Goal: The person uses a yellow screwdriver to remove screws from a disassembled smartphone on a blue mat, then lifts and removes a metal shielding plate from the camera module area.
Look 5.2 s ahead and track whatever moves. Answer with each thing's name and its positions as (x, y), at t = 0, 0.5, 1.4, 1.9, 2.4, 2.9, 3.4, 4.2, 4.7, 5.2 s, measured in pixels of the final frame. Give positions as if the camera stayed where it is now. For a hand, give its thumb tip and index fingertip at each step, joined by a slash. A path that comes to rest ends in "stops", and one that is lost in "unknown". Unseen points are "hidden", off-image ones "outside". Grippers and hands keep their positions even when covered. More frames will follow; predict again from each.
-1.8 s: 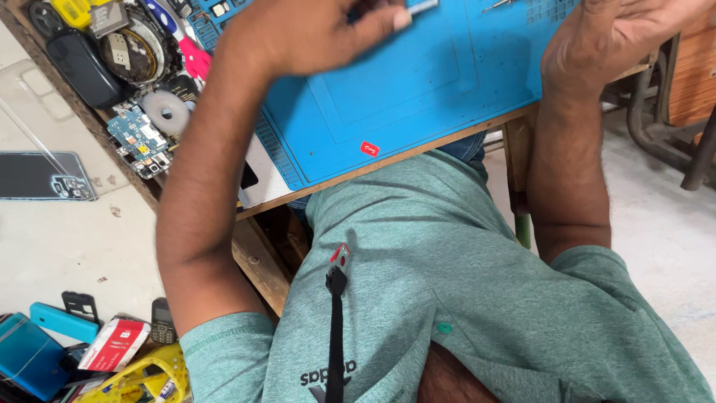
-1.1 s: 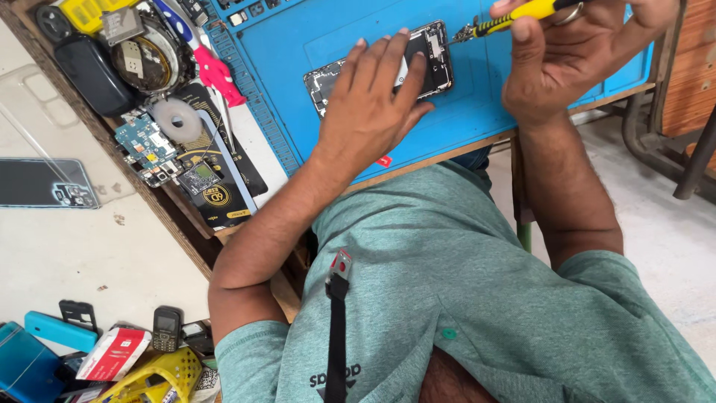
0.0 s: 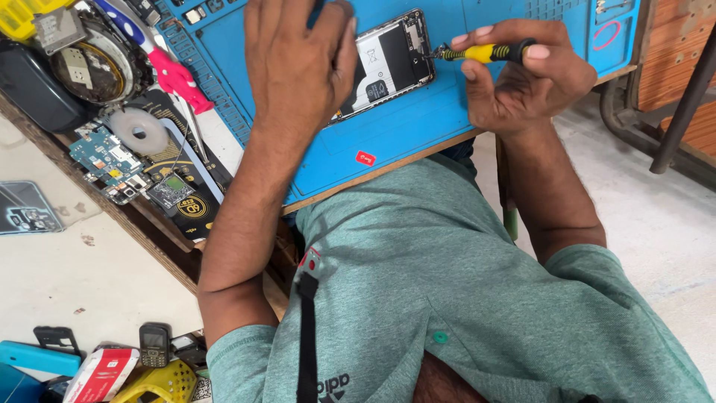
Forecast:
yellow and black screwdriver: (482, 53) (463, 73) (456, 66) (458, 53) (455, 56) (454, 55) (484, 50) (475, 82) (474, 84) (454, 92)
left hand: (342, 34)/(342, 13) (405, 99)/(395, 24) (406, 103)/(394, 19) (408, 103)/(398, 18) (408, 104)/(396, 23) (407, 104)/(397, 22) (412, 89)/(400, 39) (341, 31)/(333, 14) (356, 45)/(356, 26) (399, 102)/(387, 23)
right hand: (462, 62)/(529, 49) (434, 99)/(472, 84) (429, 94)/(471, 67) (447, 78)/(485, 48) (453, 75)/(498, 40) (444, 83)/(486, 43) (468, 72)/(532, 38) (467, 99)/(519, 81) (463, 100)/(509, 84) (440, 109)/(481, 99)

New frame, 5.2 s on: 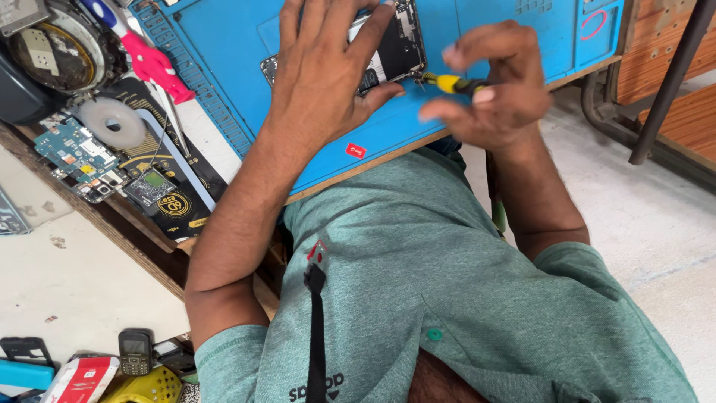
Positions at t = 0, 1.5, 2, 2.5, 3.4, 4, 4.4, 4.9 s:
yellow and black screwdriver: (450, 83) (447, 82) (446, 75) (455, 65) (469, 45) (439, 63) (484, 46) (491, 63)
left hand: (392, 95)/(380, 13) (393, 97)/(380, 12) (393, 95)/(382, 11) (394, 96)/(383, 12) (321, 20)/(314, 4) (324, 17)/outside (354, 46)/(345, 10) (399, 88)/outside
right hand: (435, 101)/(478, 90) (438, 90)/(467, 70) (434, 100)/(477, 64) (437, 94)/(484, 56) (454, 66)/(512, 45) (421, 82)/(464, 70) (459, 67)/(520, 40) (468, 80)/(536, 63)

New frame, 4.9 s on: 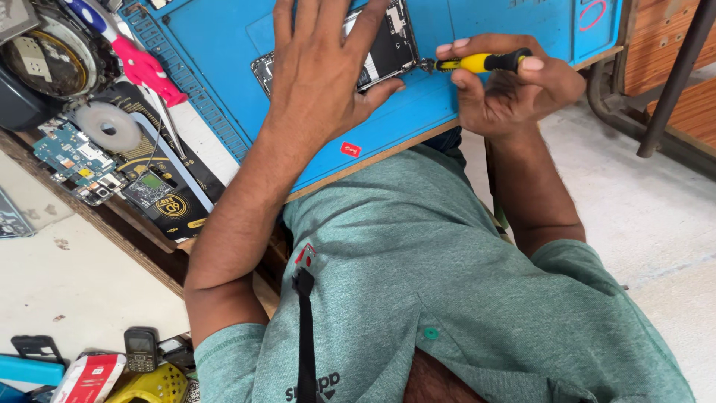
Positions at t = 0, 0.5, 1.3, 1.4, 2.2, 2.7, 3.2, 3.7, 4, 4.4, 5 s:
yellow and black screwdriver: (477, 63) (466, 64) (462, 83) (457, 88) (456, 92) (449, 86) (440, 87) (449, 76) (454, 74) (453, 75) (460, 79)
left hand: (390, 89)/(376, 1) (390, 86)/(377, 3) (390, 87)/(371, 7) (391, 89)/(371, 10) (394, 93)/(374, 21) (387, 95)/(366, 20) (384, 96)/(359, 22) (388, 97)/(374, 48) (375, 65)/(381, 57) (374, 67)/(381, 57) (374, 65)/(375, 63)
right hand: (456, 80)/(520, 62) (449, 84)/(501, 62) (439, 98)/(497, 95) (438, 107)/(496, 99) (427, 110)/(482, 102) (423, 117)/(482, 95) (436, 97)/(472, 79) (434, 98)/(491, 71) (439, 97)/(498, 69) (439, 96)/(499, 70) (442, 101)/(504, 79)

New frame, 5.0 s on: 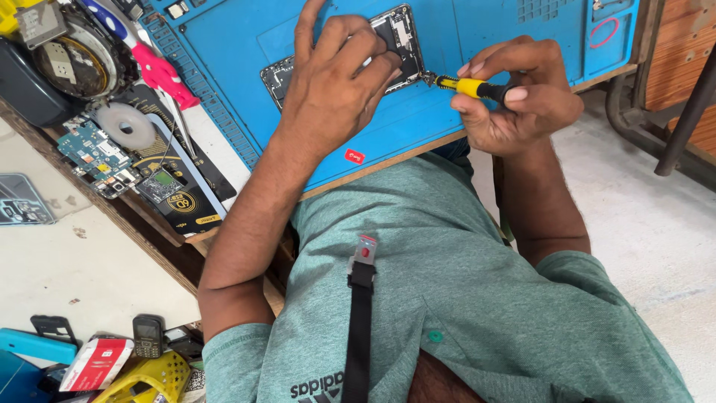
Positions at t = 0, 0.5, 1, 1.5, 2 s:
left hand: (386, 70)/(388, 67) (387, 74)/(392, 59) (386, 75)/(387, 54) (342, 41)/(347, 25) (356, 58)/(348, 36)
right hand: (452, 109)/(515, 89) (440, 111)/(507, 96) (437, 122)/(494, 101) (459, 106)/(509, 91) (457, 104)/(504, 82)

